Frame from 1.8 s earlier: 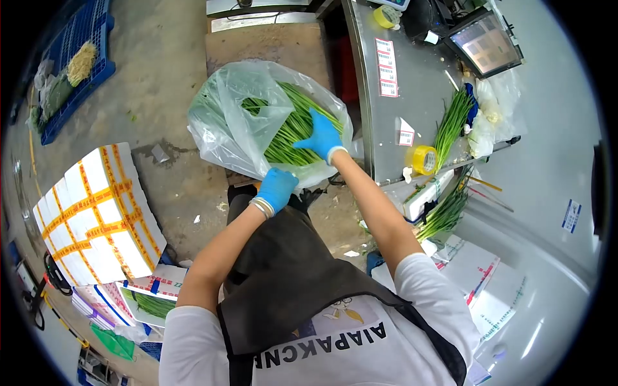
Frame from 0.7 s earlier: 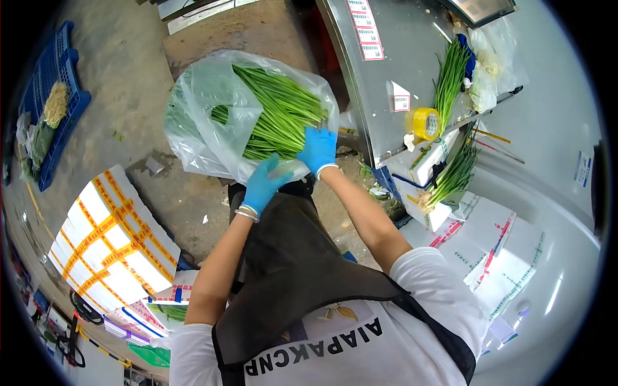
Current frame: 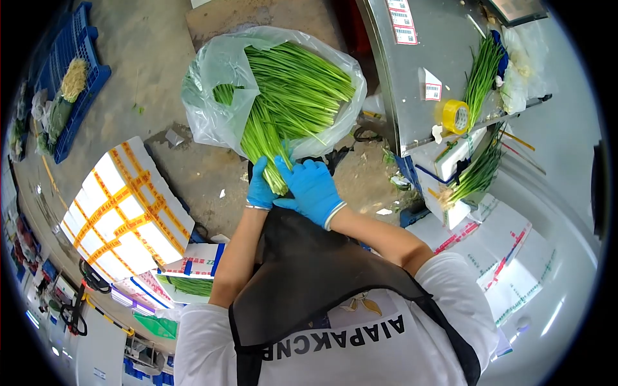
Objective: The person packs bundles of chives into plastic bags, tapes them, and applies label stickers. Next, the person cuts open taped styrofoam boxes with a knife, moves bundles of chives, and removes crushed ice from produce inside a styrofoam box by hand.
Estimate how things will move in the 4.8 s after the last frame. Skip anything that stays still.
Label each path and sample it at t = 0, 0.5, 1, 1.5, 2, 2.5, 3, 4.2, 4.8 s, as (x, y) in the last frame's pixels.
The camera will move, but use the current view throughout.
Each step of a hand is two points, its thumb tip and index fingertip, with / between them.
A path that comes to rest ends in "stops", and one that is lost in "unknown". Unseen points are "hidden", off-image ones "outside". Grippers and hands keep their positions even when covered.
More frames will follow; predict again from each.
large bunch of chives: (261, 137) (303, 142) (527, 275) (559, 269) (519, 265) (271, 369) (151, 353) (144, 345) (163, 356)
small bunch of chives: (482, 79) (482, 79) (482, 79) (482, 79) (487, 77) (522, 95) (280, 78) (276, 73) hidden
left hand: (262, 157)/(281, 145) (266, 154)/(286, 146) (345, 211)/(346, 183) (370, 208)/(368, 165) (397, 304)/(398, 204) (285, 359)/(247, 293) (199, 352)/(165, 295) (195, 352)/(168, 311) (205, 351)/(176, 314)
right hand: (281, 196)/(282, 158) (292, 131)/(284, 126) (360, 245)/(391, 173) (412, 259)/(449, 184) (468, 100)/(484, 111) (510, 113)/(507, 105) (317, 111)/(321, 80) (320, 95)/(333, 96) (416, 100)/(366, 107)

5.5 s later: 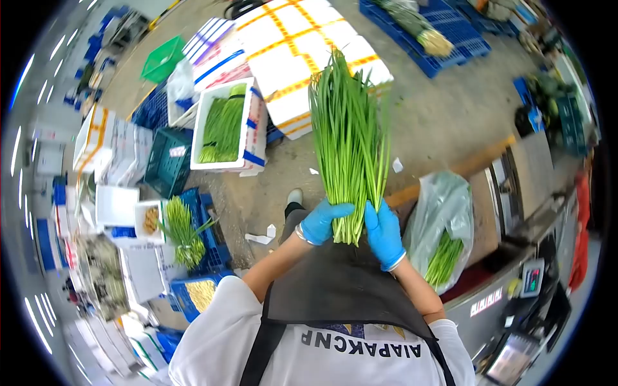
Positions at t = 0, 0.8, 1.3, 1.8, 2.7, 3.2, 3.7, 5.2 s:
clear plastic bag of chives: (440, 232) (440, 232) (440, 232) (440, 232) (451, 246) (423, 250) (436, 249) (456, 271)
large bunch of chives: (348, 147) (164, 88) (201, 105) (226, 115) hidden hidden hidden hidden
left hand: (350, 207)/(360, 192) (181, 127)/(186, 124) (219, 139)/(211, 134) (296, 150)/(301, 140) (491, 200)/(491, 198) (442, 201)/(438, 210) (484, 182)/(486, 190) (474, 276)/(477, 272)
right hand: (370, 207)/(371, 192) (187, 127)/(193, 126) (270, 153)/(273, 158) (349, 278)/(343, 276) (443, 313)/(443, 311) (419, 321)/(420, 318) (426, 319)/(437, 321) (473, 284)/(476, 279)

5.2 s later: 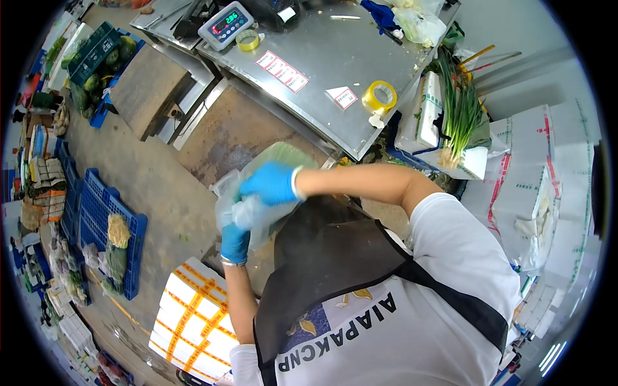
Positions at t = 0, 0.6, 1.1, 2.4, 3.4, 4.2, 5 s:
clear plastic bag of chives: (266, 188) (266, 194) (271, 189) (259, 184) (259, 184) (257, 199) (239, 345)
red and white label sticker: (345, 98) (345, 98) (345, 98) (318, 156) (288, 127) hidden hidden
white sticker backing paper: hidden hidden hidden (311, 136) (323, 196) hidden hidden
left hand: (248, 208)/(244, 193) (234, 233)/(229, 217) (269, 212)/(264, 206) (301, 137)/(310, 140) (330, 205)/(318, 193) (275, 219)/(272, 211) (233, 355)/(220, 351)
right hand: (257, 197)/(251, 190) (268, 163)/(266, 167) (262, 172)/(262, 170) (323, 132)/(311, 119) (284, 118)/(283, 118) (269, 180)/(252, 168) (234, 308)/(236, 304)

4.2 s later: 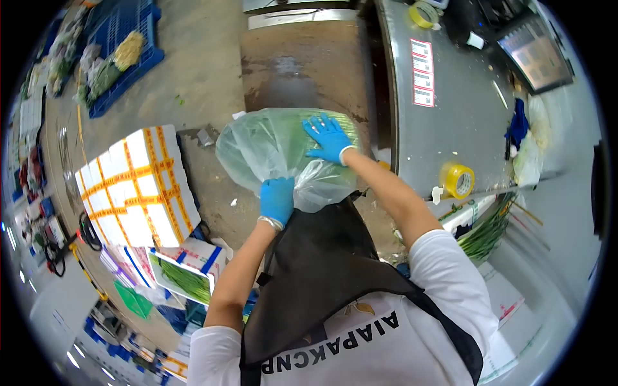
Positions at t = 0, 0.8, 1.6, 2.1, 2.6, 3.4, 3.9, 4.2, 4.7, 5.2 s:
clear plastic bag of chives: (287, 156) (158, 280) (88, 191) (61, 104) (83, 94) stops
left hand: (285, 190)/(290, 181) (148, 291)/(136, 278) (182, 273)/(184, 271) (170, 251)/(177, 249) (167, 243)/(174, 240) (255, 272)/(257, 266) (219, 301)/(222, 297) (203, 316)/(203, 313) (200, 303)/(200, 303) (206, 301)/(203, 299)
right hand: (313, 146)/(309, 120) (177, 247)/(181, 242) (66, 160)/(69, 156) (51, 89)/(53, 88) (103, 164)/(104, 164) (153, 246)/(156, 241) (167, 268)/(169, 265) (174, 260)/(177, 260) (183, 263)/(182, 257) (185, 254)/(186, 249)

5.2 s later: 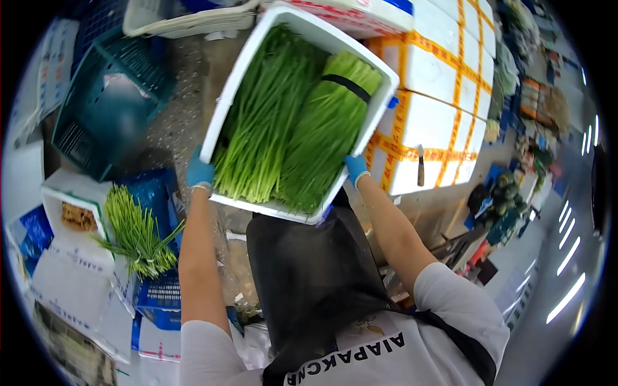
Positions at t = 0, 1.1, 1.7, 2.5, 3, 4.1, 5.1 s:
open styrofoam box of chives: (295, 116) (314, 123) stops
small curved knife: (421, 166) (425, 162) (437, 232) (457, 185) hidden (396, 120) (409, 217)
left hand: (208, 163)/(202, 146) (368, 215)/(365, 205) (392, 209)/(385, 205) (403, 177)/(386, 179) (391, 185)/(380, 180) (337, 228)/(334, 223) (369, 208)/(365, 206)
right hand: (344, 157)/(347, 153) (425, 167)/(419, 170) (436, 235)/(433, 231) (458, 185)/(458, 184) (423, 189)/(421, 190) (390, 124)/(383, 129) (403, 226)/(403, 221)

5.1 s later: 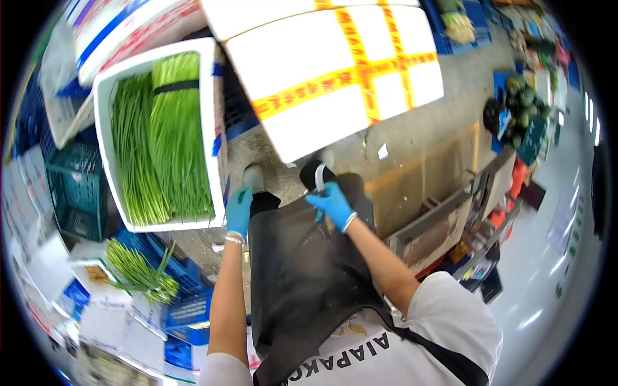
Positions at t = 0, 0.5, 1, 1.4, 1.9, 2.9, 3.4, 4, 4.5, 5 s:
small curved knife: (320, 181) (445, 133) (431, 32) (425, 27) (455, 92) (496, 98) (342, 5) (456, 15) hidden hidden
styrofoam lid with yellow tape: (338, 79) (338, 79) (338, 79) (338, 79) (338, 79) (412, 64) (381, 74) (400, 133) (326, 17) (139, 291)
left hand: (249, 193)/(249, 191) (287, 124)/(291, 131) (281, 132)/(277, 153) (292, 126)/(285, 146) (279, 131)/(274, 147) (404, 122)/(405, 91) (399, 132)/(396, 106) (398, 196)/(400, 178) (324, 292)/(285, 285) (220, 360)/(202, 341)
right hand: (309, 198)/(319, 190) (443, 138)/(438, 138) (434, 37)/(426, 39) (430, 33)/(421, 33) (461, 96)/(450, 96) (498, 100)/(488, 99) (359, 6)/(352, 6) (465, 17)/(461, 14) (517, 79)/(517, 88) (444, 119)/(430, 119)

